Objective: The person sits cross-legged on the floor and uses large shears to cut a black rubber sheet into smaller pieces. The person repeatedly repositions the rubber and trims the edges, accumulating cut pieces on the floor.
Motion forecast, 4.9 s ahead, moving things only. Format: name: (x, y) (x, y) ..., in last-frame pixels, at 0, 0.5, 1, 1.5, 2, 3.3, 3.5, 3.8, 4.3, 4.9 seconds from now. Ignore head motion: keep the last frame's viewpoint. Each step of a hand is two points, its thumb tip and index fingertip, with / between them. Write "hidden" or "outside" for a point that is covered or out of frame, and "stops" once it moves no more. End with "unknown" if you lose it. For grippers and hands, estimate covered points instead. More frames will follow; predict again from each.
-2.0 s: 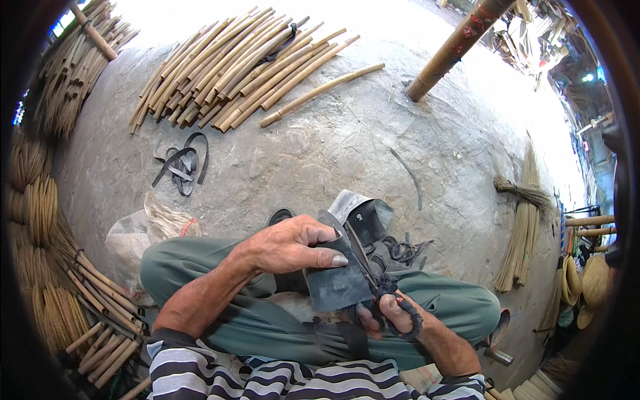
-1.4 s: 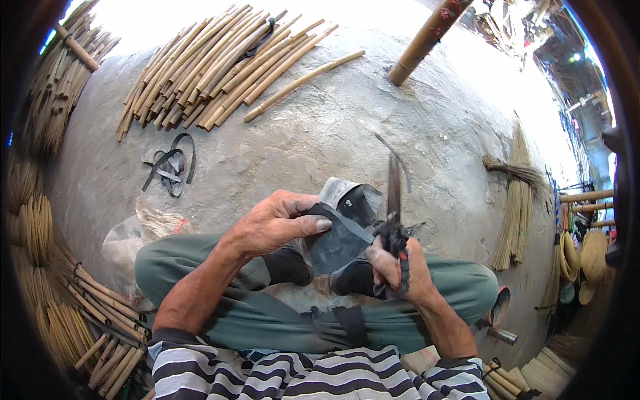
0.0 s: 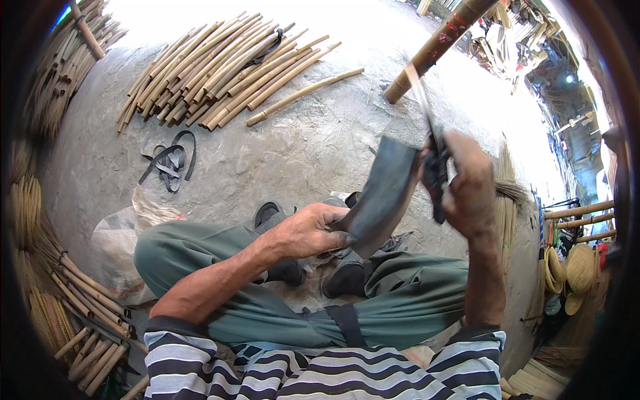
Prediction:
large shears with wrapped handles: (434, 145) (551, 114) (548, 246) (431, 258) (456, 221) (425, 103) (428, 100) (429, 112) (420, 178) (381, 231)
black rubber sheet: (382, 198) (417, 150) (415, 185) (356, 114) (373, 100) (371, 155) (378, 159) (392, 162) (350, 196) (323, 174)
left hand: (356, 240)/(363, 228) (324, 194)/(326, 189) (303, 138)/(300, 136) (329, 48)/(338, 56) (373, 61)/(379, 60) (373, 120)/(380, 115) (363, 149)/(386, 119) (383, 154)/(394, 149) (348, 171)/(354, 173) (309, 150)/(315, 149)
right hand: (434, 167)/(436, 147) (519, 121)/(519, 111) (502, 241)/(509, 223) (423, 266)/(434, 253) (450, 215)/(457, 196) (413, 128)/(418, 118) (416, 127)/(422, 121) (416, 139)/(421, 135) (395, 200)/(395, 210) (398, 239)/(366, 269)

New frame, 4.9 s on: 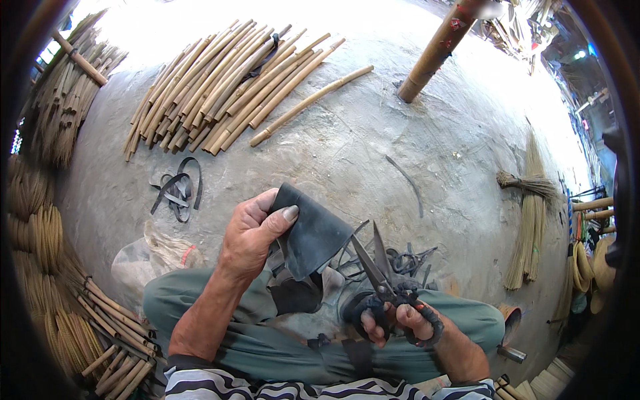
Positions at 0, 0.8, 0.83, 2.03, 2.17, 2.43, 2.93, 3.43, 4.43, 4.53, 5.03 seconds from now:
large shears with wrapped handles: (385, 290) (373, 292) (374, 295) (367, 287) (378, 274) (394, 262) (501, 226) (523, 244) (452, 214) (444, 199) (580, 170)
black rubber sheet: (312, 235) (315, 271) (319, 275) (330, 306) (340, 288) (357, 279) (413, 257) (467, 240) (399, 264) (396, 248) (439, 120)
left hand: (291, 208)/(302, 202) (317, 254)/(324, 250) (321, 260)/(326, 255) (340, 293)/(343, 282) (341, 279)/(343, 266) (352, 272)/(353, 263) (342, 252)/(342, 239) (345, 269)/(346, 263) (378, 286)/(379, 254) (364, 260)/(366, 231) (311, 223)/(394, 221)
right hand: (401, 307)/(368, 326) (389, 303)/(371, 332) (389, 304)/(368, 332) (370, 310)/(370, 329) (357, 302)/(362, 302) (370, 284)/(376, 278) (461, 248)/(468, 227) (515, 252)/(518, 248) (420, 238)/(418, 218) (415, 224)/(416, 197) (531, 191)/(517, 143)

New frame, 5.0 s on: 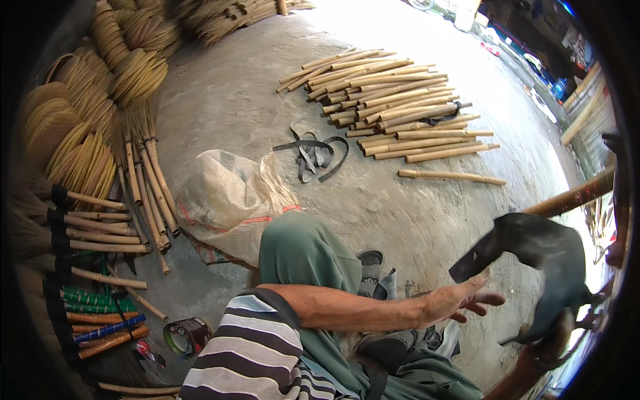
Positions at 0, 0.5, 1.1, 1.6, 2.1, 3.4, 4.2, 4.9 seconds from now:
large shears with wrapped handles: (588, 318) (508, 314) (478, 313) (455, 318) (440, 315) (434, 315) (434, 315) (441, 313)
black rubber sheet: (548, 258) (450, 310) (448, 306) (451, 249) (452, 265) (444, 274) stops
left hand: (483, 269)/(497, 297) (464, 323)/(460, 330) (449, 317)/(447, 313) (450, 247)/(450, 243) (452, 276)/(453, 267) (445, 285)/(445, 277) (444, 296)/(446, 289) (441, 294)/(444, 286)
right hand: (564, 317)/(570, 292) (481, 318)/(490, 306) (458, 319)/(460, 320) (444, 325)/(444, 332) (428, 325)/(440, 326) (427, 329)/(438, 331) (425, 330)/(437, 329) (430, 326)/(446, 323)

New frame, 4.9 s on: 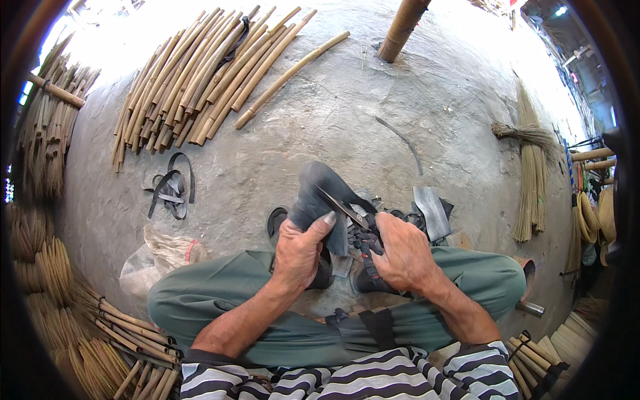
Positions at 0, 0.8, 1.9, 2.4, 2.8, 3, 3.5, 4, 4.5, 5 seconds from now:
left hand: (332, 218)/(330, 204) (330, 218)/(329, 204) (332, 217)/(330, 200) (343, 223)/(345, 207) (329, 213)/(330, 199) (327, 210)/(328, 199) (327, 213)/(327, 198) (337, 214)/(339, 201) (337, 221)/(337, 205) (317, 201)/(322, 186)
right hand: (365, 248)/(381, 229) (363, 254)/(382, 238) (365, 257)/(382, 245) (365, 255)/(381, 239) (367, 250)/(382, 233) (366, 261)/(380, 243) (361, 262)/(379, 244) (365, 256)/(383, 245) (363, 254)/(379, 232) (363, 256)/(378, 242)

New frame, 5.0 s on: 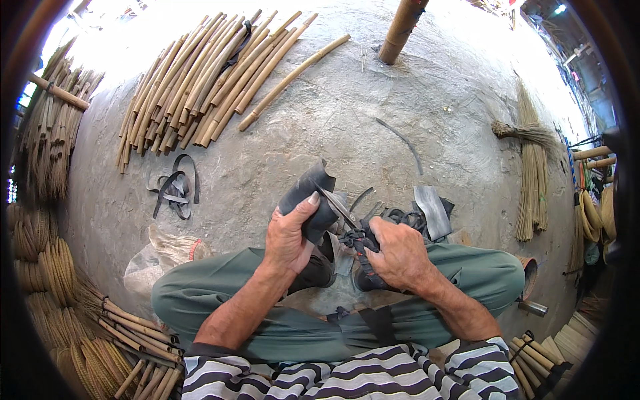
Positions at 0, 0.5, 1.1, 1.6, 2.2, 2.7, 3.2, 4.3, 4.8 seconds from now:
left hand: (316, 196)/(321, 183) (336, 214)/(334, 199) (335, 216)/(336, 203) (314, 198)/(322, 188) (336, 214)/(337, 201) (331, 212)/(332, 197) (328, 211)/(327, 194) (327, 211)/(329, 196) (314, 197)/(317, 185)

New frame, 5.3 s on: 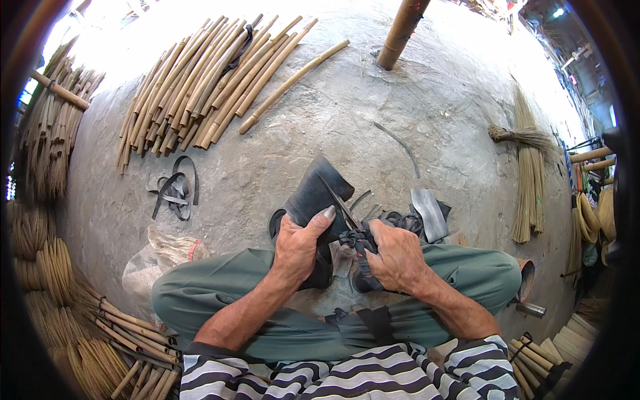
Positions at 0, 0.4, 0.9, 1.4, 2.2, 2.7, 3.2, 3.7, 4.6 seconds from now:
left hand: (331, 210)/(332, 196) (333, 214)/(334, 200) (317, 199)/(321, 187) (319, 199)/(322, 186) (322, 205)/(321, 191) (326, 210)/(327, 198) (324, 207)/(326, 195) (318, 203)/(321, 191) (321, 208)/(322, 195)

